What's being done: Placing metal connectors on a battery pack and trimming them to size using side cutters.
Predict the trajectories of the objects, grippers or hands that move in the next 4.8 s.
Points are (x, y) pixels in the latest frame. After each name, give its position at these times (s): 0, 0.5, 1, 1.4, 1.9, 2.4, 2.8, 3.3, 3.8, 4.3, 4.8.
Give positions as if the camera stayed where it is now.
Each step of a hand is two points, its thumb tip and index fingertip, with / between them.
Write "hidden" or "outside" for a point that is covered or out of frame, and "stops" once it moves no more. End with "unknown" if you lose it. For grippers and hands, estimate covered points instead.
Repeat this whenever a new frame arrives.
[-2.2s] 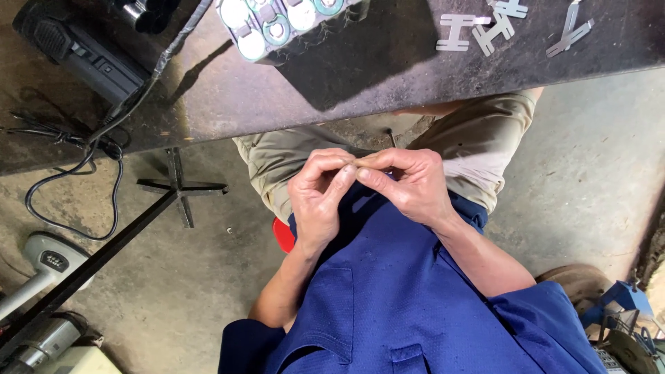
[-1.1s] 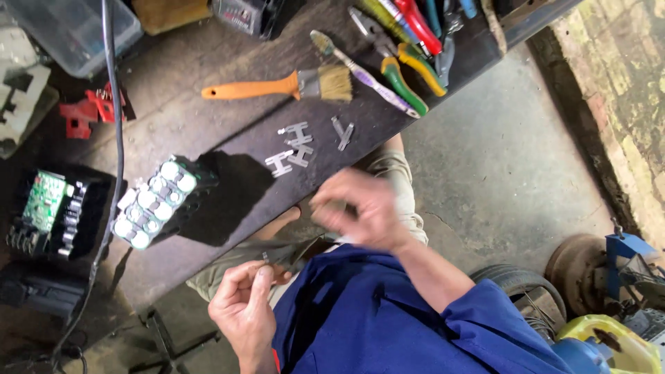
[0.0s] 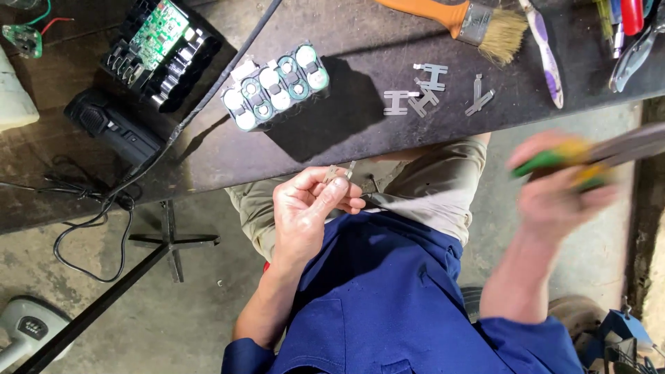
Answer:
green and yellow handled pliers: (587, 159) (377, 194) (374, 199) (372, 201) (373, 204) (374, 203) (374, 203) (381, 204) (564, 124) (594, 58) (592, 50)
H-shaped metal connector: (339, 173) (337, 179) (339, 182) (339, 184) (338, 183) (340, 182) (336, 181) (345, 181) (349, 121) stops
H-shaped metal connector: (396, 102) (396, 102) (396, 102) (396, 102) (396, 102) (396, 102) (396, 102) (396, 102) (396, 102) (410, 101) (397, 118)
left hand: (342, 182)/(348, 176) (334, 182)/(342, 180) (334, 186)/(339, 188) (336, 187)/(342, 189) (337, 185)/(341, 188) (337, 187)/(343, 185) (333, 186)/(339, 181) (337, 183)/(345, 181) (349, 126)/(348, 117) (408, 126)/(410, 89) (391, 141)/(396, 125)
right hand: (604, 192)/(522, 160) (376, 203)/(385, 206) (367, 211)/(386, 215) (361, 211)/(382, 217) (362, 210)/(386, 221) (364, 210)/(387, 222) (366, 209)/(389, 217) (371, 212)/(392, 224) (539, 131)/(562, 147) (558, 78)/(595, 88) (568, 68)/(592, 86)

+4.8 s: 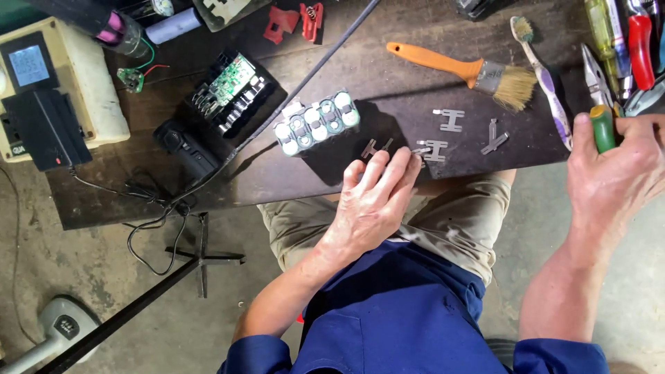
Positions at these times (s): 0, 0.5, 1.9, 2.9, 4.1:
green and yellow handled pliers: (603, 104) (590, 109) stops
battery pack with green-ringed cells: (317, 124) (320, 127) (383, 248) (378, 256) (380, 260)
left hand: (410, 173)/(414, 160) (318, 151)/(277, 109) (385, 268)/(343, 218) (336, 245)/(335, 236) (337, 246)/(341, 227)
right hand: (582, 118)/(605, 136) (594, 129)/(602, 135) (368, 220)/(354, 174) (415, 283)/(352, 198) (406, 288)/(373, 210)

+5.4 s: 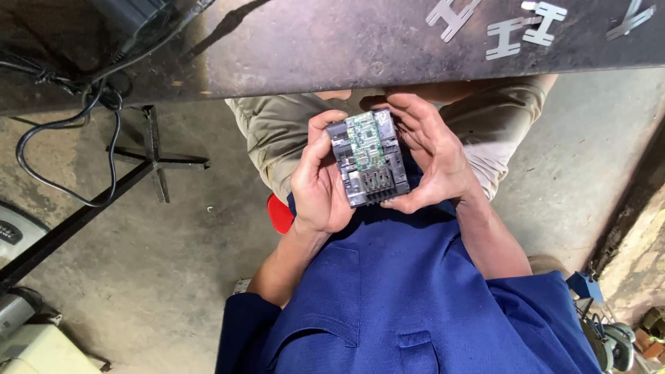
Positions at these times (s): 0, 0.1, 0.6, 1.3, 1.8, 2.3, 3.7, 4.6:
green and yellow handled pliers: outside outside outside outside outside outside outside (502, 135)
battery pack with green-ringed cells: (368, 158) (369, 157) (372, 164) (433, 93) outside stops
H-shaped metal connector: (504, 38) (504, 38) (504, 38) (504, 38) (504, 38) (504, 38) (504, 38) (519, 31)
left hand: (327, 135)/(340, 115) (325, 136)/(338, 117) (340, 143)/(348, 127) (327, 104)/(331, 43) (353, 61)/(342, 30) (390, 28)/(392, 8) (564, 75)/(550, 54) (554, 62)/(556, 46)
right hand: (389, 215)/(393, 97) (388, 214)/(386, 99) (401, 211)/(377, 113) (396, 171)/outside outside outside outside (491, 137)/(481, 149)

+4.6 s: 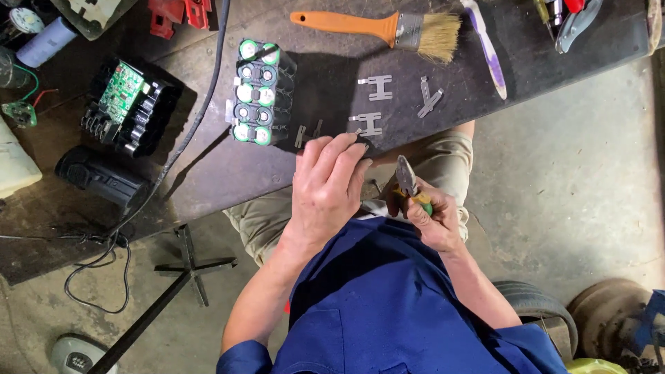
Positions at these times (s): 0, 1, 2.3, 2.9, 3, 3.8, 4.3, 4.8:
green and yellow handled pliers: (414, 191) (369, 196) (365, 198) (370, 194) (382, 194) (394, 196) (366, 198) (365, 196)
H-shaped metal connector: (359, 135) (325, 171) (317, 172) (327, 160) (330, 145) (322, 142) stops
H-shaped metal connector: (369, 124) (369, 124) (369, 124) (369, 124) (369, 124) (349, 145) (321, 164) (321, 165)
left hand: (366, 155)/(363, 146) (328, 177)/(321, 162) (322, 176)/(312, 163) (318, 165)/(316, 151) (318, 153)/(324, 134) (349, 154)/(349, 146) (325, 175)/(320, 169) (328, 178)/(318, 176)
right hand: (403, 195)/(403, 206) (362, 212)/(357, 214) (355, 204)/(373, 211) (361, 207)/(360, 202) (372, 205)/(369, 207) (385, 210)/(374, 204) (354, 203)/(360, 207) (354, 202)/(369, 213)

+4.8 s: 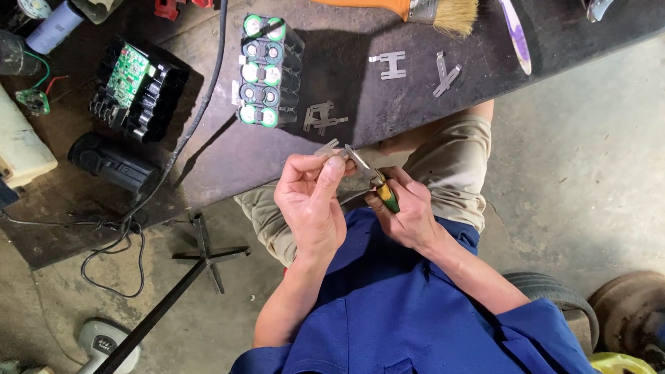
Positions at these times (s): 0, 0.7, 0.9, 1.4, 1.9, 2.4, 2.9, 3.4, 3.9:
right hand: (365, 188)/(382, 199) (367, 192)/(381, 209) (364, 193)/(364, 193) (364, 189)/(369, 193) (365, 194)/(376, 205) (367, 193)/(381, 208) stops

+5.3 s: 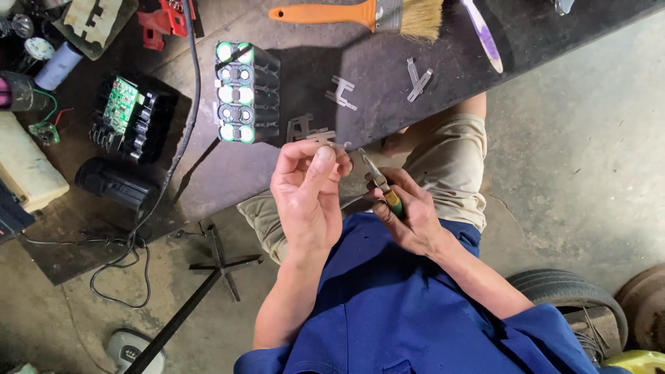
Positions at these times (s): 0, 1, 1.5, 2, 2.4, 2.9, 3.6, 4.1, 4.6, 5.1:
green and yellow handled pliers: (384, 187) (375, 186) (372, 186) (371, 186) (375, 188) (372, 188) (374, 190) (375, 187) (417, 155) (511, 3)
H-shaped metal connector: (324, 137) (325, 155) (324, 154) (324, 156) (327, 156) (325, 154) (324, 154) (323, 154) (312, 163) (307, 153)
left hand: (327, 153)/(323, 148) (329, 166)/(325, 163) (328, 167)/(324, 164) (326, 166)/(322, 163) (331, 168)/(326, 162) (324, 164)/(322, 161) (322, 163)/(320, 161) (326, 164)/(323, 161) (304, 170)/(298, 173) (309, 159)/(299, 147)
right hand: (374, 202)/(369, 196) (361, 192)/(377, 206) (357, 196)/(368, 206) (355, 195)/(366, 206) (361, 198)/(379, 210) (359, 198)/(370, 208) (362, 201)/(371, 214) (361, 201)/(381, 208) (409, 172)/(429, 174) outside

